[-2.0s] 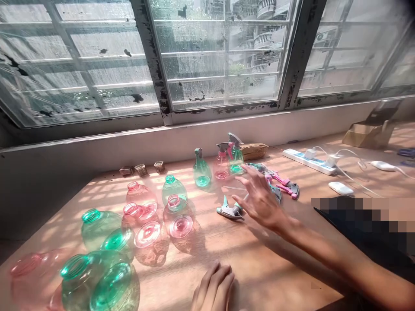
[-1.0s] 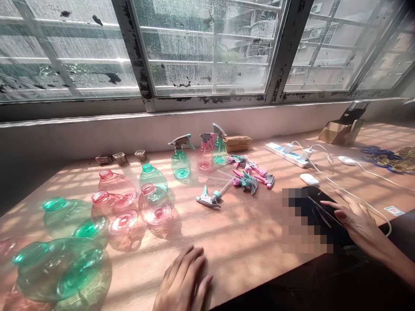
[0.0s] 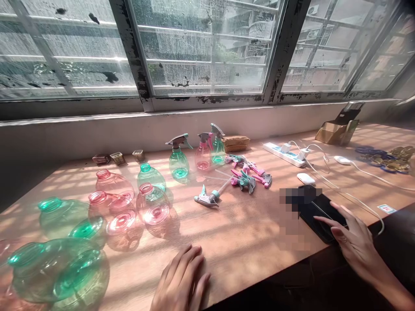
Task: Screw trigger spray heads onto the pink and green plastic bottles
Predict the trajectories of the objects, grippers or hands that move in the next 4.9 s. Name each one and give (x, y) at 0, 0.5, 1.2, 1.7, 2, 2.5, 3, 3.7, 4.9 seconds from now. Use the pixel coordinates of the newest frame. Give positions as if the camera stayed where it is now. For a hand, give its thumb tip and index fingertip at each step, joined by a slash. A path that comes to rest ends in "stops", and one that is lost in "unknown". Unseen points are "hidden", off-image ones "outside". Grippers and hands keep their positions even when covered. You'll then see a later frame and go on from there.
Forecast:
pink translucent plastic bottle: (152, 206) (152, 206) (152, 206) (152, 206) (152, 206) (152, 206) (166, 211) (200, 237) (198, 264)
pink and grey trigger spray head: (263, 178) (263, 178) (263, 178) (263, 178) (263, 178) (263, 178) (263, 178) (260, 179) (279, 260)
left hand: (204, 280)/(203, 257) (205, 279)/(204, 257) (205, 279)/(203, 257) (204, 280)/(204, 258) (195, 275)/(197, 250) (186, 257)/(174, 232) (178, 210)/(158, 190) (200, 254)/(179, 231) (160, 251)/(173, 238)
right hand: (332, 228)/(315, 219) (337, 228)/(326, 216) (302, 221)/(305, 206) (237, 246)/(237, 223) (234, 248)/(232, 225) (234, 253)/(232, 227) (235, 253)/(232, 229) (259, 187)/(258, 182) (292, 268)/(279, 264)

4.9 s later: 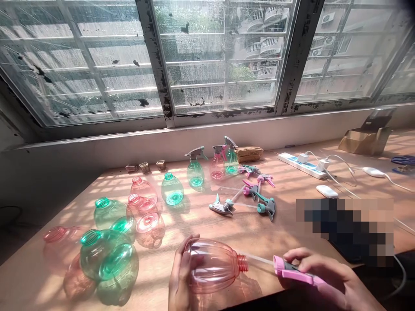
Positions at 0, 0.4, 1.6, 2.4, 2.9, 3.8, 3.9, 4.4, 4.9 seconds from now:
pink translucent plastic bottle: (214, 265) (210, 261) (210, 258) (212, 251) (216, 258) (229, 251) (229, 250) (225, 245) (230, 246)
pink and grey trigger spray head: (295, 272) (308, 255) (283, 245) (278, 239) (259, 244) (279, 243) (280, 243) (278, 248) (278, 240)
left hand: (182, 246)/(191, 238) (178, 247)/(186, 239) (178, 245)/(187, 235) (183, 240)/(191, 231) (189, 248)/(189, 229) (229, 269)/(208, 229) (225, 264)/(207, 231) (220, 254)/(210, 229) (226, 264)/(200, 227)
right hand: (307, 279)/(295, 275) (317, 237)/(306, 243) (297, 222)/(279, 236) (280, 225)/(277, 228) (254, 256)/(247, 247) (258, 251)/(257, 244) (257, 253)/(255, 245) (252, 256)/(258, 266) (258, 250)/(257, 242)

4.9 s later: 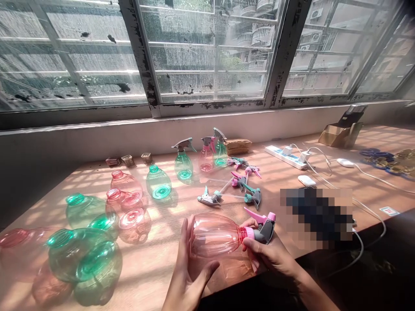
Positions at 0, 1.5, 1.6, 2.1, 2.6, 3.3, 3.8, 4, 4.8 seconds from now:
pink translucent plastic bottle: (217, 237) (215, 229) (217, 229) (214, 229) stops
pink and grey trigger spray head: (262, 228) (260, 229) (262, 227) (260, 233) (261, 232) (261, 231) (259, 231) (262, 231) (261, 238)
left hand: (212, 255)/(187, 220) (195, 246)/(189, 229) (200, 248)/(190, 228) (198, 247)/(190, 225) (198, 246)/(190, 224) (198, 247)/(190, 227) (197, 241)/(190, 229) (204, 246)/(191, 226) (202, 250)/(188, 225)

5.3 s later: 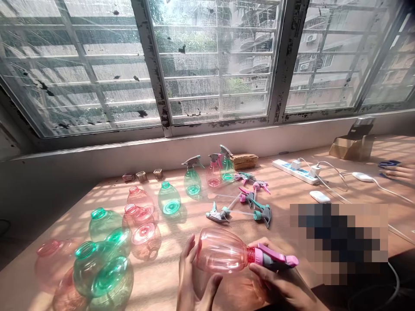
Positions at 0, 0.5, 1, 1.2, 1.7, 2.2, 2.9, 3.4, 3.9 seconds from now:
pink and grey trigger spray head: (275, 259) (274, 255) (276, 250) (274, 258) (275, 257) (276, 256) (272, 261) (275, 253) (273, 251)
left hand: (216, 269)/(202, 241) (218, 271)/(201, 240) (212, 265)/(204, 242) (209, 265)/(200, 243) (212, 269)/(200, 243) (208, 273)/(202, 245) (206, 265)/(197, 242) (216, 270)/(202, 242) (217, 270)/(202, 243)
right hand: (254, 261)/(250, 257) (254, 257)/(249, 255) (254, 255)/(248, 246) (251, 264)/(249, 259) (253, 258)/(249, 255) (253, 259)/(250, 253) (251, 269)/(250, 257) (254, 260)/(255, 260) (254, 259)/(247, 245)

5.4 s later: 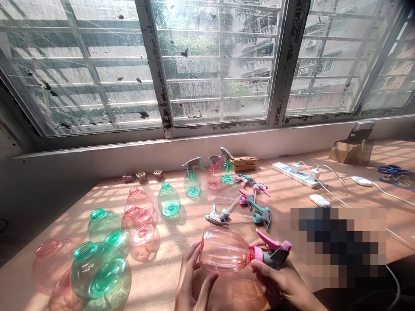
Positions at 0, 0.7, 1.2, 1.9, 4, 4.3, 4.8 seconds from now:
right hand: (254, 259)/(249, 252) (255, 258)/(250, 249) (255, 256)/(250, 253) (251, 264)/(250, 261) (254, 261)/(249, 250) (250, 267)/(248, 256) (250, 269)/(244, 260)

